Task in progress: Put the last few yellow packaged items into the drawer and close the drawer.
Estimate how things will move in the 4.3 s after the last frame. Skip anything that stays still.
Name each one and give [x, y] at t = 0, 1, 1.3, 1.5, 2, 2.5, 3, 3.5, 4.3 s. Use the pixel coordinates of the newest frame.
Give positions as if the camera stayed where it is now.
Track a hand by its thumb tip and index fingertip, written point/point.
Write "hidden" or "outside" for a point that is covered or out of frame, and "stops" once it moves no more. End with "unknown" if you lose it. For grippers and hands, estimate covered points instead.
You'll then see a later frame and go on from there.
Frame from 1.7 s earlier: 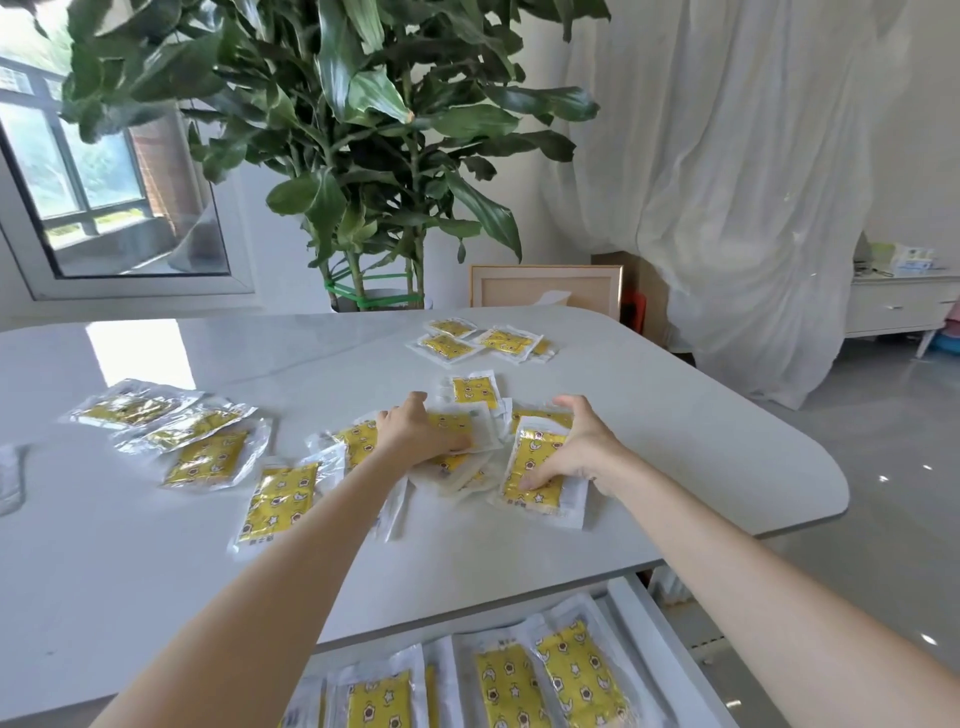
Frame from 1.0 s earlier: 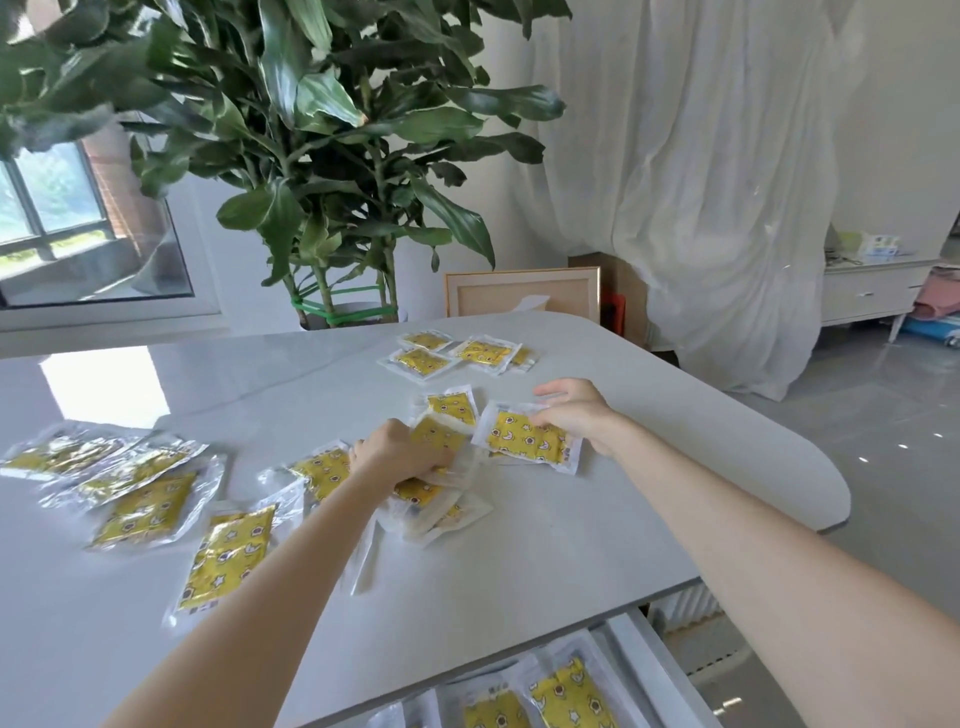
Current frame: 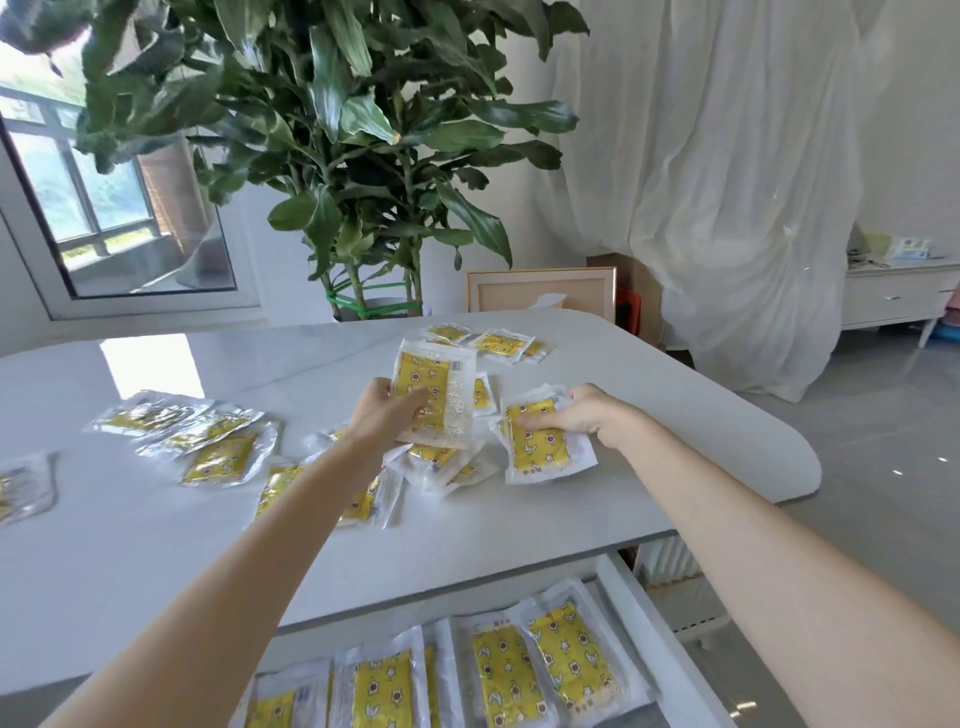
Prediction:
yellow packet in clear wrapper: [430, 392] outside outside outside outside stops
small stack of yellow packets: [540, 435] [528, 694] [463, 692] [448, 682] [461, 668] [526, 657] [525, 652] [573, 636] [574, 640]
left hand: [429, 387]/[413, 388] outside outside outside outside/[254, 677] [389, 699]/[395, 657] [474, 723]/[481, 632] outside/[505, 647] outside/[517, 627]
right hand: [505, 422]/[544, 415] [497, 713]/[500, 725] [423, 723]/[430, 704] outside/[434, 641] [413, 699]/[451, 639] [489, 680]/[504, 650] [532, 636]/[545, 620] [621, 588]/[614, 605] [619, 699]/[547, 642]

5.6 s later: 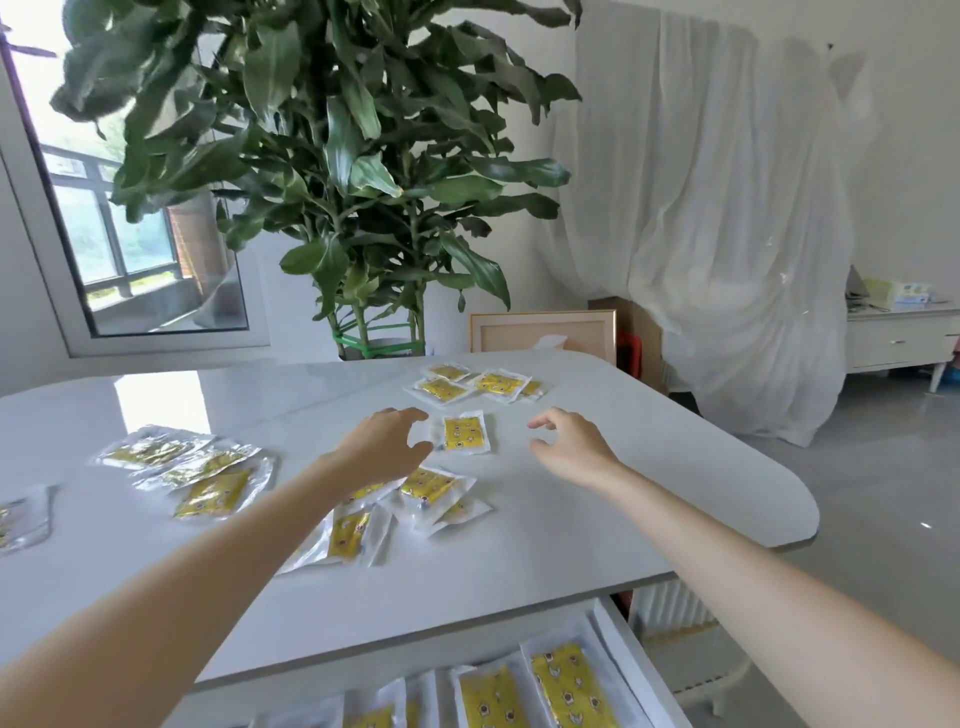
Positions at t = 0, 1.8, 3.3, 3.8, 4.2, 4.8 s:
yellow packet in clear wrapper: [356, 475] [356, 475] [361, 479] [358, 462] [352, 409] [228, 480]
bunch of yellow packets: hidden [507, 483] [449, 456] [445, 450] [445, 403] [429, 448]
yellow packet in clear wrapper: [441, 389] [422, 432] [408, 437] stops
small stack of yellow packets: [501, 384] [519, 443] [517, 456] stops
left hand: [431, 440]/[427, 410] [450, 443]/[445, 444] [370, 483]/[333, 441] [364, 454]/[329, 419] [346, 393]/[319, 373] [207, 438]/[209, 427]
right hand: [535, 438]/[529, 422] [525, 452]/[513, 436] [428, 460]/[444, 455] [425, 472]/[435, 453] [420, 409]/[450, 381] [395, 445]/[419, 423]

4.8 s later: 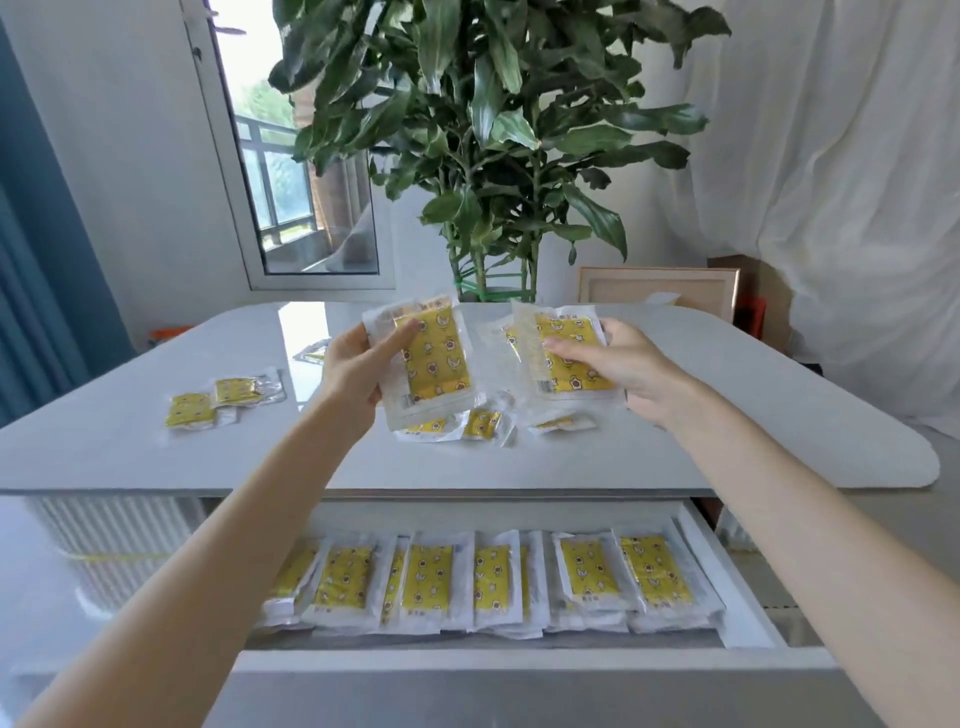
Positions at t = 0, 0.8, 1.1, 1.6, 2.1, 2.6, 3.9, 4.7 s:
yellow packet in clear wrapper: [427, 356] [266, 582] [272, 577] [278, 575] [275, 575] hidden [271, 579] [271, 579]
bunch of yellow packets: [562, 354] [404, 579] [399, 565] [401, 557] [401, 565] [394, 562] [378, 579] [356, 590]
left hand: [416, 326]/[414, 320] [259, 561]/[248, 556] [259, 528]/[255, 526] [280, 540]/[284, 514] [317, 574]/[314, 537] [328, 648]/[352, 541] [387, 638]/[420, 538] [403, 475]/[418, 457]
right hand: [540, 346]/[553, 337] [408, 566]/[409, 570] [395, 562]/[410, 557] [398, 556]/[419, 542] [395, 566]/[411, 550] [399, 559]/[416, 550] [479, 633]/[461, 553] [504, 467]/[490, 463]

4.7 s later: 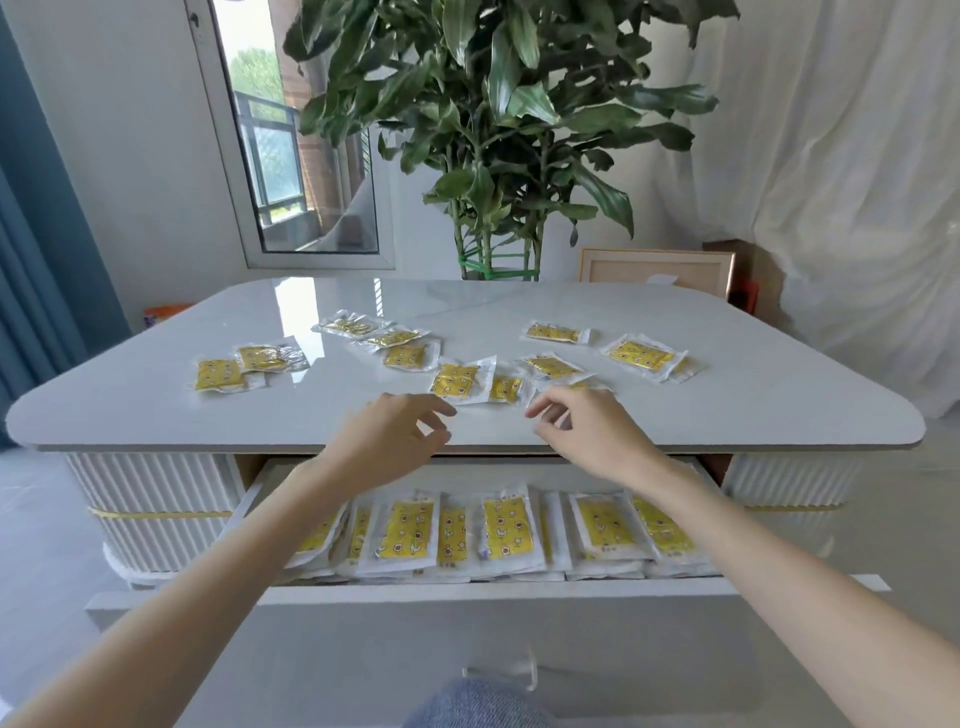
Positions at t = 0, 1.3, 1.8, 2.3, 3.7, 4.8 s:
yellow packet in clear wrapper: [555, 333] [568, 335] [559, 334] [572, 296] [461, 530] [565, 517]
small stack of yellow packets: [643, 356] [633, 357] [638, 363] [649, 327] [619, 516] [668, 512]
left hand: [446, 427]/[457, 412] [571, 332]/[561, 322] [579, 343]/[546, 324] [578, 282]/[561, 279] [452, 525]/[451, 526] [554, 512]/[554, 511]
right hand: [539, 420]/[526, 418] [619, 353]/[645, 341] [614, 358]/[655, 342] [630, 317]/[650, 321] [608, 515]/[621, 506] [698, 498]/[696, 494]

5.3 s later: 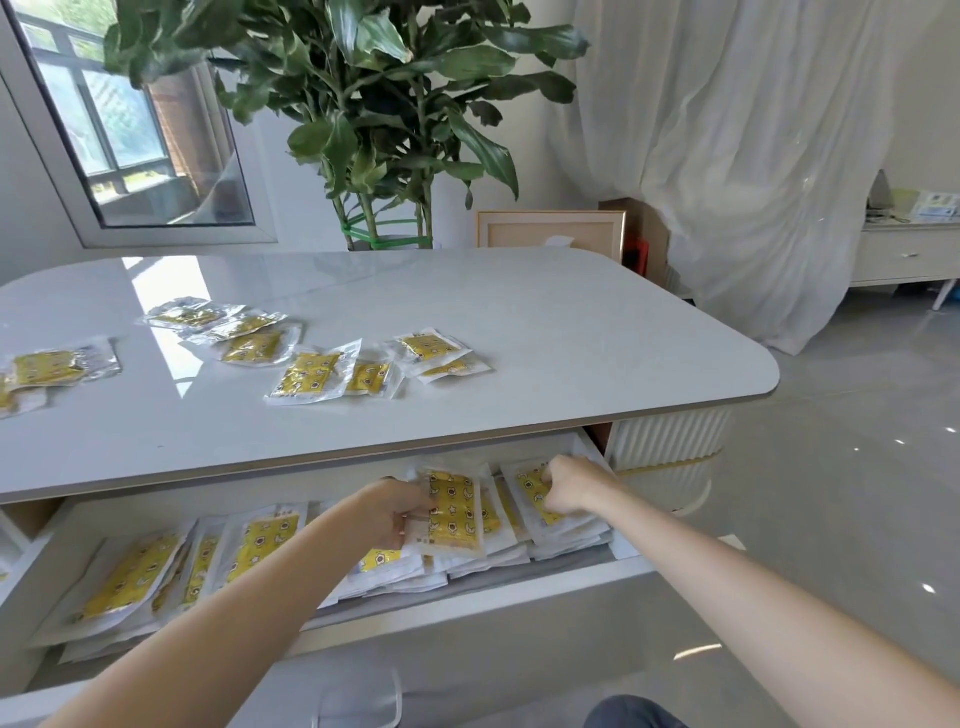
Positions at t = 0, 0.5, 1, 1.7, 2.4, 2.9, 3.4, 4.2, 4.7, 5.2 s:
yellow packet in clear wrapper: [450, 509] [435, 499] [428, 522] [441, 525] [437, 518] stops
yellow packet in clear wrapper: outside outside outside outside outside outside outside outside [7, 445] [9, 449]
yellow packet in clear wrapper: [54, 366] [54, 366] [54, 366] [54, 366] [54, 366] [54, 366] [56, 359] [67, 388] [84, 404] [89, 409]
yellow packet in clear wrapper: [189, 315] [189, 315] [189, 315] [189, 315] [189, 315] [189, 315] [182, 316] [184, 355] [216, 375] [217, 390]
overlapping pair of yellow packets: [250, 336] [250, 336] [250, 336] [250, 336] [250, 336] [250, 336] [250, 336] [270, 334] [280, 337] [280, 337]
left hand: [437, 511]/[437, 511] [421, 506]/[415, 506] [387, 530]/[376, 504] [408, 534]/[383, 504] [291, 423]/[294, 410] [105, 367]/[83, 332] [89, 354]/[79, 342] [98, 387]/[88, 369] [62, 407]/outside [65, 408]/outside
right hand: [558, 501]/[549, 487] [452, 505]/[459, 505] [448, 519]/[459, 503] [458, 524]/[437, 487] [401, 408]/[383, 403] [238, 343]/[233, 331] [168, 328]/[175, 313] [163, 363]/[163, 351] [160, 373]/[204, 338] [147, 382]/[200, 364]

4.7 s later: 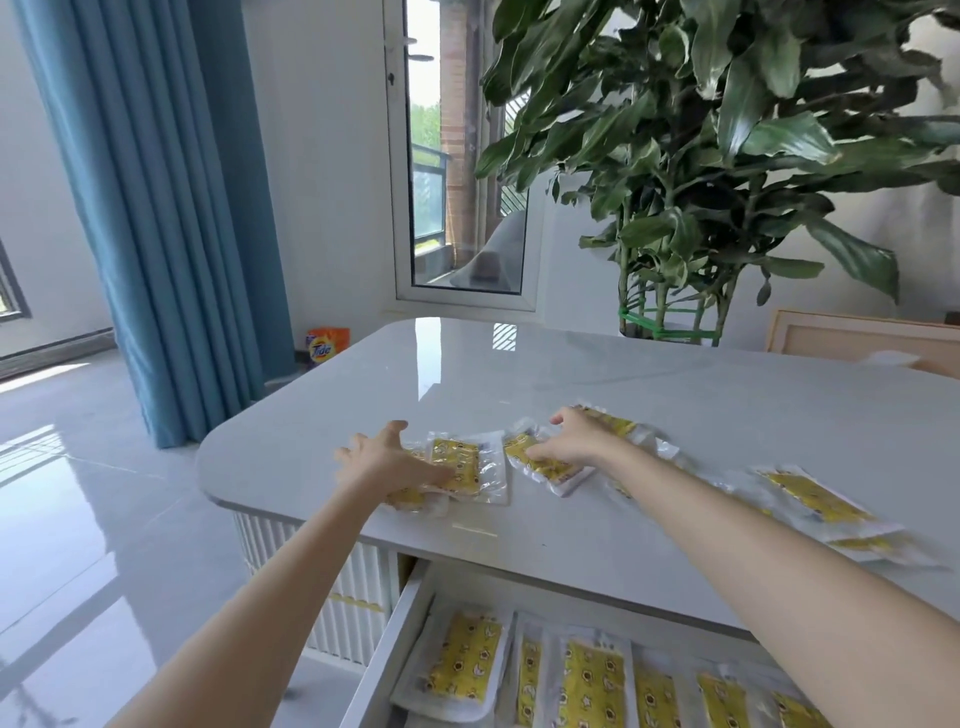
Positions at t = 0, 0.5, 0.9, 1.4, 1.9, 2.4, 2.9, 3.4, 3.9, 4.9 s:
yellow packet in clear wrapper: [405, 488] [408, 493] [407, 484] [419, 471] [439, 479] [445, 671] [436, 665] [451, 654] [456, 676] [457, 647]
yellow packet in clear wrapper: [459, 465] [464, 472] [465, 470] [460, 450] [486, 449] [566, 677] outside hidden hidden hidden
yellow packet in clear wrapper: [543, 456] [543, 473] [543, 402] [492, 451] [523, 447] [619, 659] [631, 712] [564, 674] [553, 668] [672, 706]
left hand: [455, 469]/[404, 423] [460, 472]/[405, 418] [455, 478]/[397, 427] [458, 470]/[438, 444] [460, 455]/[456, 448] [465, 652]/[476, 644] [450, 648]/[431, 604] [463, 620]/[447, 581] outside/[491, 617] outside/[598, 633]
right hand: [524, 453]/[551, 422] [516, 461]/[544, 447] [533, 400]/[544, 398] [485, 442]/[499, 441] [513, 432]/[529, 430] [603, 644]/[588, 648] [629, 711]/[641, 690] [568, 673]/[579, 657] [573, 653]/[590, 639] [695, 705]/[699, 687]

